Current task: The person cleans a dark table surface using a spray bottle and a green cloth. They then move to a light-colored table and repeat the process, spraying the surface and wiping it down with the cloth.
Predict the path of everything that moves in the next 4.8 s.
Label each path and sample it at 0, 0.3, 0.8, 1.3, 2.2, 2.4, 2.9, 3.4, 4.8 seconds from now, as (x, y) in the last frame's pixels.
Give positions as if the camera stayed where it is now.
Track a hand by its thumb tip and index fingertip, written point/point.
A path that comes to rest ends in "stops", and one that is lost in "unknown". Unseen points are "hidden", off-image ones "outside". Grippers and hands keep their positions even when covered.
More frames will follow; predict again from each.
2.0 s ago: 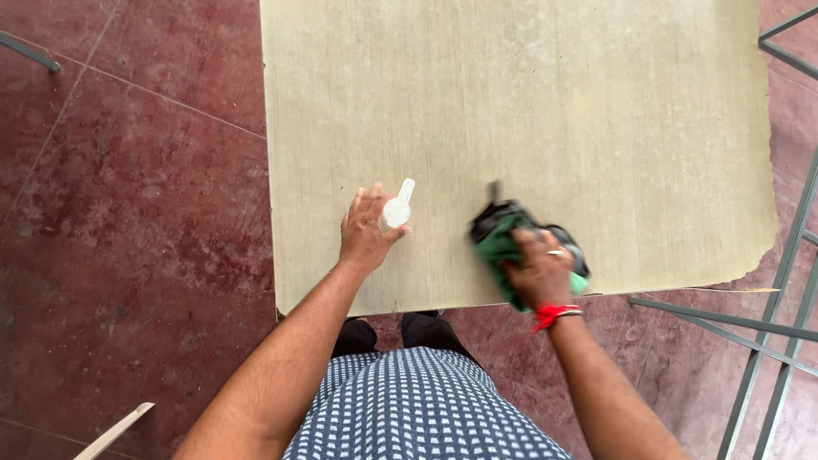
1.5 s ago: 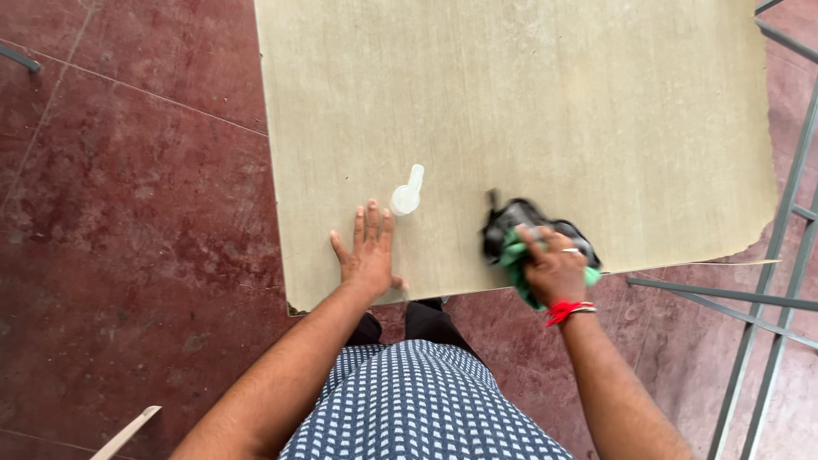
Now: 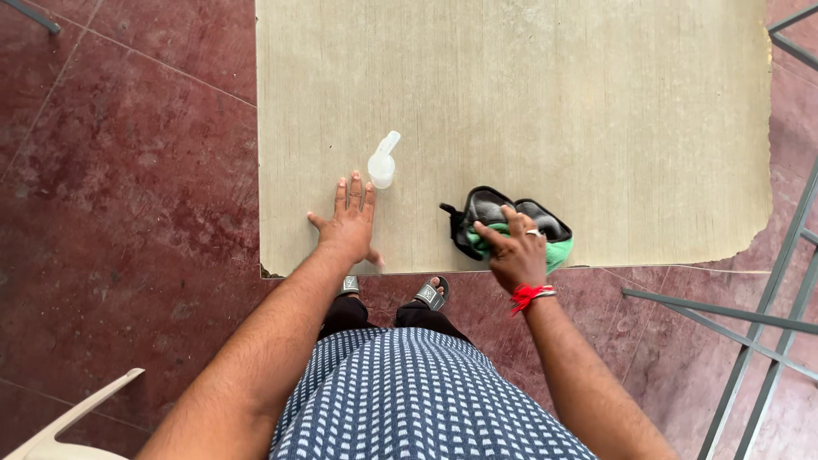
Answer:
translucent white spray bottle: (382, 164) (382, 164) (382, 164) (382, 164) (382, 164) (382, 164) (422, 192) (425, 189) (400, 165)
green cloth with black pad: (506, 229) (523, 225) (548, 216) (563, 215) (562, 210) (581, 205) (567, 213) (563, 212) (548, 198)
left hand: (380, 271)/(371, 185) (368, 291)/(387, 203) (357, 285)/(380, 201) (364, 287)/(383, 199) (364, 282)/(374, 199) (410, 238)/(396, 163) (395, 206)/(393, 175) (412, 214)/(399, 183) (393, 193)/(378, 162)
right hand: (500, 249)/(479, 225) (515, 241)/(497, 217) (519, 225)/(525, 197) (543, 213)/(549, 185) (541, 213)/(554, 186) (555, 209)/(571, 183) (546, 212)/(576, 191) (546, 224)/(565, 194) (536, 200)/(553, 174)

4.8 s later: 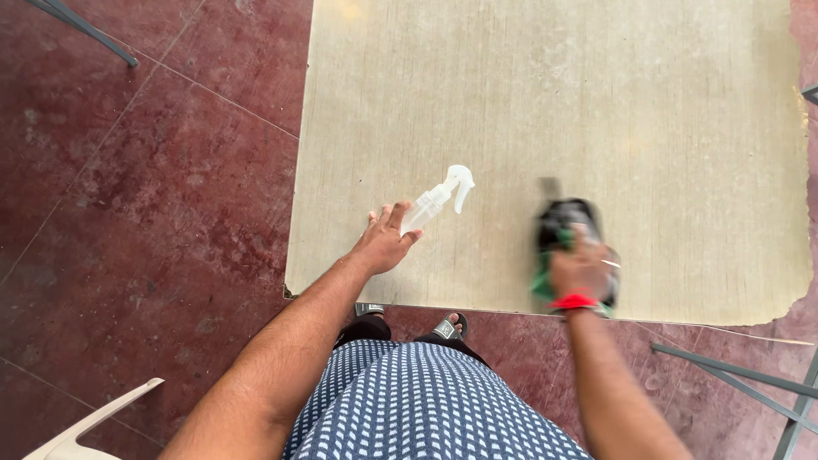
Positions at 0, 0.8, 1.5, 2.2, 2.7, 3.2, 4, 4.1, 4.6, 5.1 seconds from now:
translucent white spray bottle: (426, 208) (434, 209) (439, 211) (450, 238) (470, 261) (528, 286) (540, 279) (541, 284) (522, 282) (489, 270)
green cloth with black pad: (570, 249) (531, 267) (535, 267) (622, 276) (616, 289) (638, 290) (630, 295) (628, 295) (601, 300) (599, 299)
left hand: (418, 234)/(406, 204) (426, 234)/(416, 206) (431, 236)/(422, 208) (428, 254)/(426, 222) (451, 263)/(457, 238) (509, 304)/(525, 266) (515, 291)/(526, 276) (514, 291)/(530, 276) (499, 290)/(508, 275) (494, 286)/(502, 274)
right hand: (558, 251)/(576, 226) (529, 282)/(536, 249) (540, 286)/(528, 253) (620, 290)/(637, 260) (614, 301)/(631, 271) (636, 303)/(656, 274) (624, 308)/(646, 277) (622, 309)/(645, 278) (593, 312)/(614, 280) (593, 311)/(614, 281)

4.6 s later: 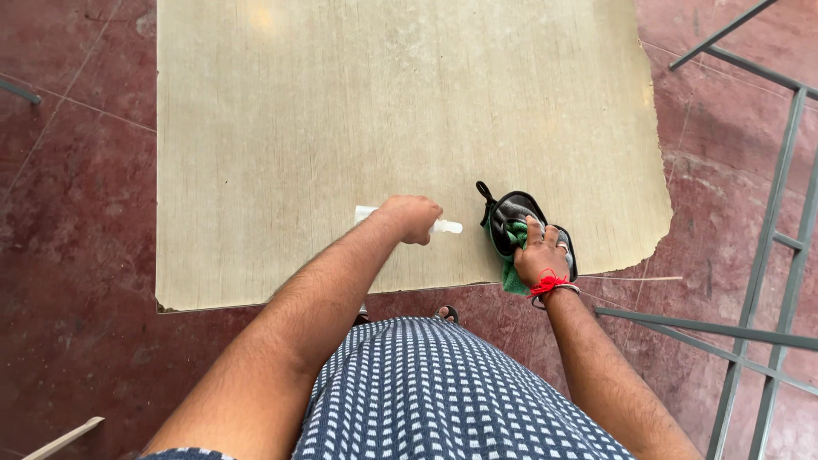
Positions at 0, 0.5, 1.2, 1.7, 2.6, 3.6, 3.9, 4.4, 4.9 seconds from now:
translucent white spray bottle: (432, 225) (399, 218) (402, 199) (392, 216) (398, 210) (424, 203) (457, 207) (429, 202) (386, 199)
green cloth with black pad: (523, 238) (521, 237) (526, 238) (458, 238) (495, 251) (560, 227) (564, 231) (524, 200) (575, 186)
left hand: (419, 240)/(428, 225) (414, 237)/(422, 225) (396, 211)/(408, 184) (391, 228)/(398, 196) (394, 229)/(400, 195) (422, 220)/(422, 193) (452, 223)/(453, 196) (426, 217)/(423, 189) (390, 210)/(380, 179)
right hand: (517, 250)/(533, 218) (516, 250)/(532, 218) (529, 253)/(538, 218) (474, 252)/(457, 225) (491, 275)/(485, 246) (559, 240)/(567, 211) (565, 245)/(572, 215) (514, 219)/(522, 183) (567, 191)/(587, 163)

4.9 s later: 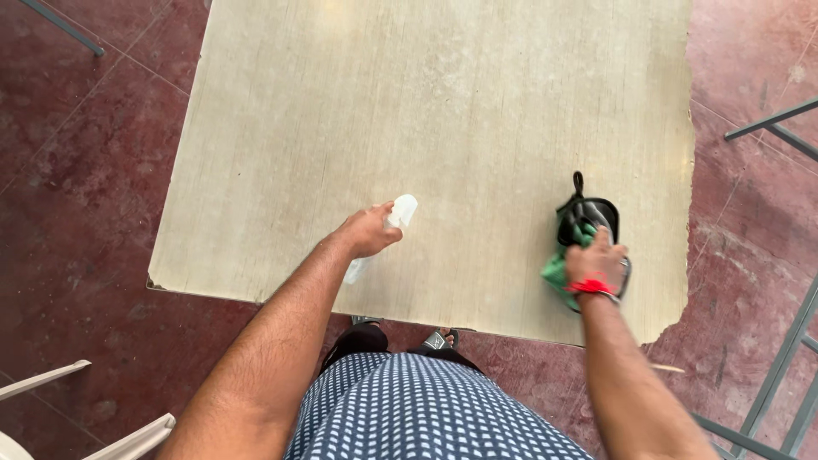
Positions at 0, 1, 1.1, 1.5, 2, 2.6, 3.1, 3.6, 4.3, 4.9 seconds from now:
translucent white spray bottle: (392, 222) (403, 228) (402, 226) (404, 230) (408, 249) (479, 279) (462, 274) (455, 269) (430, 279) (434, 267)
green cloth with black pad: (587, 244) (494, 266) (535, 276) (485, 287) (601, 298) (573, 315) (572, 325) (571, 325) (545, 294) (547, 314)
left hand: (394, 235)/(391, 201) (399, 240)/(406, 208) (401, 240)/(407, 206) (400, 246)/(408, 214) (402, 268)/(413, 235) (462, 292)/(483, 275) (478, 293)/(490, 281) (460, 282)/(480, 258) (418, 295)/(436, 263) (422, 285)/(438, 252)
right hand: (577, 248)/(603, 224) (496, 283)/(488, 250) (532, 290)/(540, 258) (484, 303)/(482, 271) (595, 312)/(613, 282) (568, 329)/(584, 297) (565, 337)/(582, 305) (565, 338)/(581, 305) (547, 309)/(541, 273) (547, 332)/(538, 299)

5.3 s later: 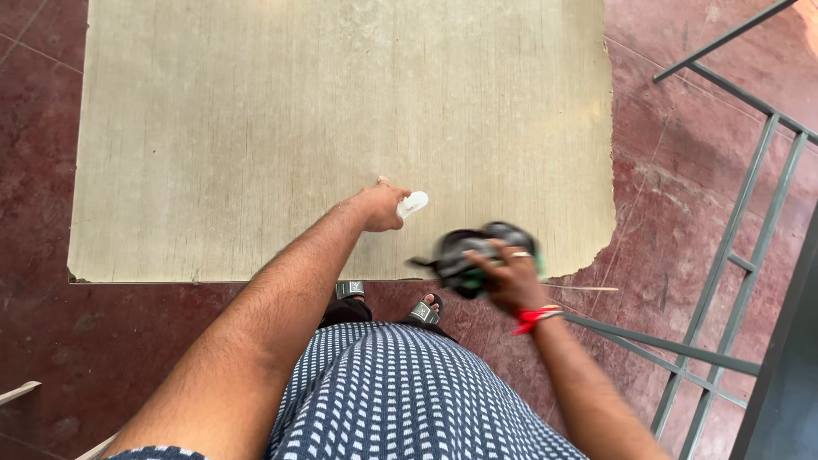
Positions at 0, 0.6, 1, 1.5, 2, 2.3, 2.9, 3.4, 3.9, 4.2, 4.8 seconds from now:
translucent white spray bottle: (405, 208) (408, 212) (427, 213) (431, 217) (439, 210) (420, 212) (417, 211) (424, 196) (451, 151) (447, 140) (435, 138)
green cloth with black pad: (482, 259) (527, 240) (470, 248) (517, 238) (557, 237) (558, 213) (520, 179) (542, 224) (534, 243) stops
left hand: (395, 226)/(410, 193) (397, 229)/(410, 196) (414, 232)/(431, 200) (413, 229)/(433, 212) (421, 223)/(440, 198) (406, 226)/(424, 195) (404, 228)/(418, 194) (417, 210)/(429, 189) (456, 156)/(473, 144) (460, 148)/(466, 142) (422, 152)/(433, 132)
right hand: (490, 280)/(469, 254) (534, 254)/(516, 224) (466, 269)/(461, 240) (515, 254)/(515, 220) (549, 246)/(565, 215) (555, 227)/(565, 195) (516, 196)/(511, 163) (534, 241)/(535, 207) (525, 256)/(528, 222) (520, 259)/(523, 225) (525, 257)/(529, 222)

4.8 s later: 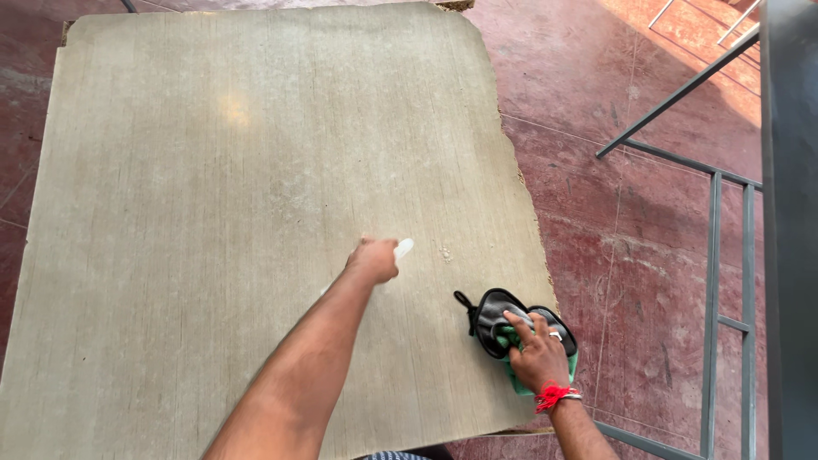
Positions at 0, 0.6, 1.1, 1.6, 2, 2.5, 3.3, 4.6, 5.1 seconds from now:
translucent white spray bottle: (397, 252) (392, 262) (387, 266) (385, 267) (383, 270) (365, 267) (368, 299) (370, 284) (340, 285)
green cloth with black pad: (520, 332) (452, 283) (462, 252) (529, 308) (479, 252) (506, 286) (455, 312) (491, 272) (450, 311)
left hand: (388, 269)/(395, 246) (390, 281)/(392, 249) (383, 287)/(385, 254) (380, 287)/(381, 252) (380, 290)/(383, 254) (366, 290)/(358, 259) (375, 317)/(372, 280) (374, 302)/(368, 272) (349, 305)/(342, 279)
right hand: (514, 347)/(507, 311) (453, 299)/(440, 269) (466, 263)/(452, 234) (526, 321)/(526, 284) (480, 267)/(464, 241) (512, 301)/(495, 272) (452, 330)/(444, 295) (484, 279)/(497, 249) (445, 327)/(438, 292)

